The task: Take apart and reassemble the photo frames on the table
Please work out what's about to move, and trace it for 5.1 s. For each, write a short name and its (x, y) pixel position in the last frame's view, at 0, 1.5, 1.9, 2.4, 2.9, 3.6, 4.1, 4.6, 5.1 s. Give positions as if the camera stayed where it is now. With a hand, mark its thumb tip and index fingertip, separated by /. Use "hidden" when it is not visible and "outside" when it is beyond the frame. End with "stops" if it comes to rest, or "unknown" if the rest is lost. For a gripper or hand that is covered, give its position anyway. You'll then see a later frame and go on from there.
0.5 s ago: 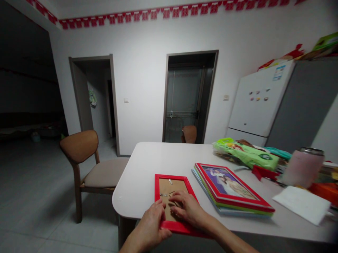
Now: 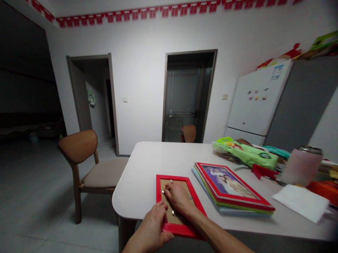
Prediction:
brown backing board: (178, 202) (182, 201) (185, 195) (144, 197) (135, 198) stops
photo of couple with red dress: hidden hidden hidden (179, 198) (180, 198) (154, 197) (159, 200) (159, 199) (159, 174)
left hand: (171, 239)/(169, 207) (172, 236)/(172, 212) (172, 217)/(168, 195) (134, 195)/(132, 189) (161, 209)/(158, 192) (142, 203)/(139, 189) (144, 212)/(144, 198) (149, 216)/(150, 200) (155, 196)/(155, 184)
right hand: (168, 189)/(167, 191) (186, 207)/(185, 201) (187, 199)/(184, 191) (194, 199)/(191, 193) (200, 199)/(198, 186) (202, 201)/(199, 190) (195, 204)/(192, 194) (171, 195)/(171, 186) (168, 180)/(163, 177)

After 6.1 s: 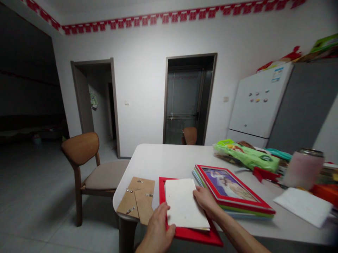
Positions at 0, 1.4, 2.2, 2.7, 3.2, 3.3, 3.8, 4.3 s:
brown backing board: (137, 197) (137, 197) (139, 197) (177, 203) (182, 203) stops
left hand: (171, 227)/(170, 207) (159, 231)/(159, 206) (129, 217)/(130, 205) (179, 232)/(176, 211) (182, 230)/(179, 218) (186, 241)/(181, 220) (183, 241)/(176, 211) (179, 238)/(173, 210)
right hand: (194, 193)/(187, 189) (189, 194)/(191, 190) (146, 216)/(143, 201) (202, 223)/(192, 210) (195, 217)/(189, 209) (194, 214)/(188, 205) (193, 197)/(189, 200) (190, 215)/(182, 209)

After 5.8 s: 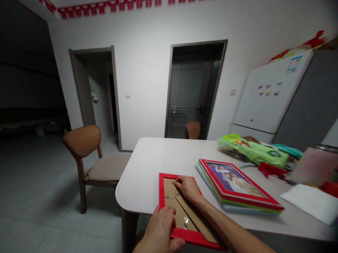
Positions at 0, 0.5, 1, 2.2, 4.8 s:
red frame for the red-dress couple photo: (185, 208) (185, 208) (191, 184) (216, 169) (212, 185)
brown backing board: (183, 206) (182, 206) (188, 179) hidden hidden
left hand: (181, 247)/(177, 211) (180, 250)/(179, 216) (190, 207)/(186, 194) (198, 183)/(198, 175) (208, 211)/(208, 193)
right hand: (176, 182)/(176, 184) (174, 177)/(177, 180) (198, 195)/(190, 198) unknown

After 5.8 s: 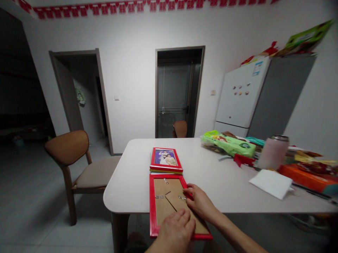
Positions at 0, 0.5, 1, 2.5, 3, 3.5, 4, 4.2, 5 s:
red frame for the red-dress couple photo: (174, 203) (174, 204) (172, 204) (173, 204) (177, 214) (178, 205) (184, 203) (183, 202) (186, 206)
brown backing board: (173, 201) (172, 202) (170, 202) (170, 202) (155, 192) (132, 197) (129, 200) stops
photo of couple with red dress: hidden hidden hidden hidden (183, 221) (176, 203) (180, 198) (173, 189) (156, 202)
left hand: (194, 241)/(198, 221) (156, 204)/(152, 189) (156, 205)/(155, 190) (159, 203)/(156, 190) (147, 185)/(145, 178) (122, 191)/(121, 183) (179, 209)/(168, 183) (193, 209)/(192, 185) (141, 215)/(142, 199)
right hand: (190, 199)/(183, 193) (185, 192)/(180, 191) (167, 180)/(166, 181) (177, 208)/(172, 198) (163, 190)/(160, 183) (191, 195)/(189, 186) (192, 185)/(196, 172) (187, 182)/(190, 169) (196, 190)/(193, 186)

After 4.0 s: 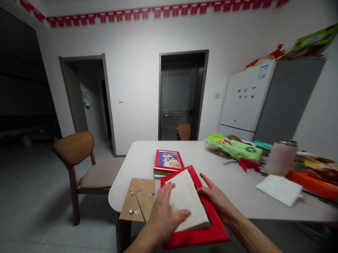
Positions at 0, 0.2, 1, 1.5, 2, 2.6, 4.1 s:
brown backing board: (139, 200) (139, 200) (139, 200) (139, 200) (139, 200) (139, 200) (155, 195)
photo of couple with red dress: (185, 200) (178, 190) (161, 203) (159, 193) (177, 189) (187, 204) (186, 197)
left hand: (184, 211)/(173, 185) (199, 211)/(197, 188) (146, 216)/(147, 200) (157, 211)/(162, 196) (168, 197)/(164, 185) (181, 241)/(175, 209) (149, 220)/(150, 197)
right hand: (197, 188)/(200, 175) (192, 185)/(195, 172) (200, 194)/(198, 190) (174, 188)/(173, 181) (188, 186)/(184, 180) (197, 194)/(191, 188) (173, 213)/(164, 195)

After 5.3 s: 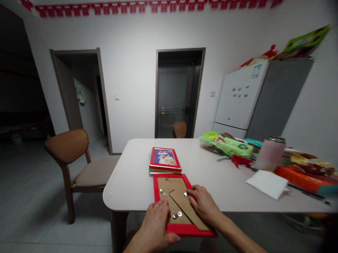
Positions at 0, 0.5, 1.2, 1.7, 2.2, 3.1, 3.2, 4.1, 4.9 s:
red frame for the red-dress couple photo: (178, 203) (178, 204) (175, 202) (175, 202) (174, 206) (185, 202) (204, 185) (217, 179) (213, 181)
brown backing board: (177, 201) (177, 202) (173, 199) (171, 199) (170, 205) (184, 202) (208, 182) hidden hidden
left hand: (179, 244)/(170, 204) (179, 243)/(170, 203) (178, 243)/(171, 211) (177, 242)/(171, 217) (177, 246)/(170, 208) (198, 230)/(201, 212) (205, 216)/(203, 192) (210, 196)/(209, 184) unknown
right hand: (189, 195)/(185, 194) (189, 197)/(185, 199) (184, 231)/(175, 225) (168, 197)/(164, 198) (166, 187)/(165, 189) (209, 194)/(202, 194) unknown

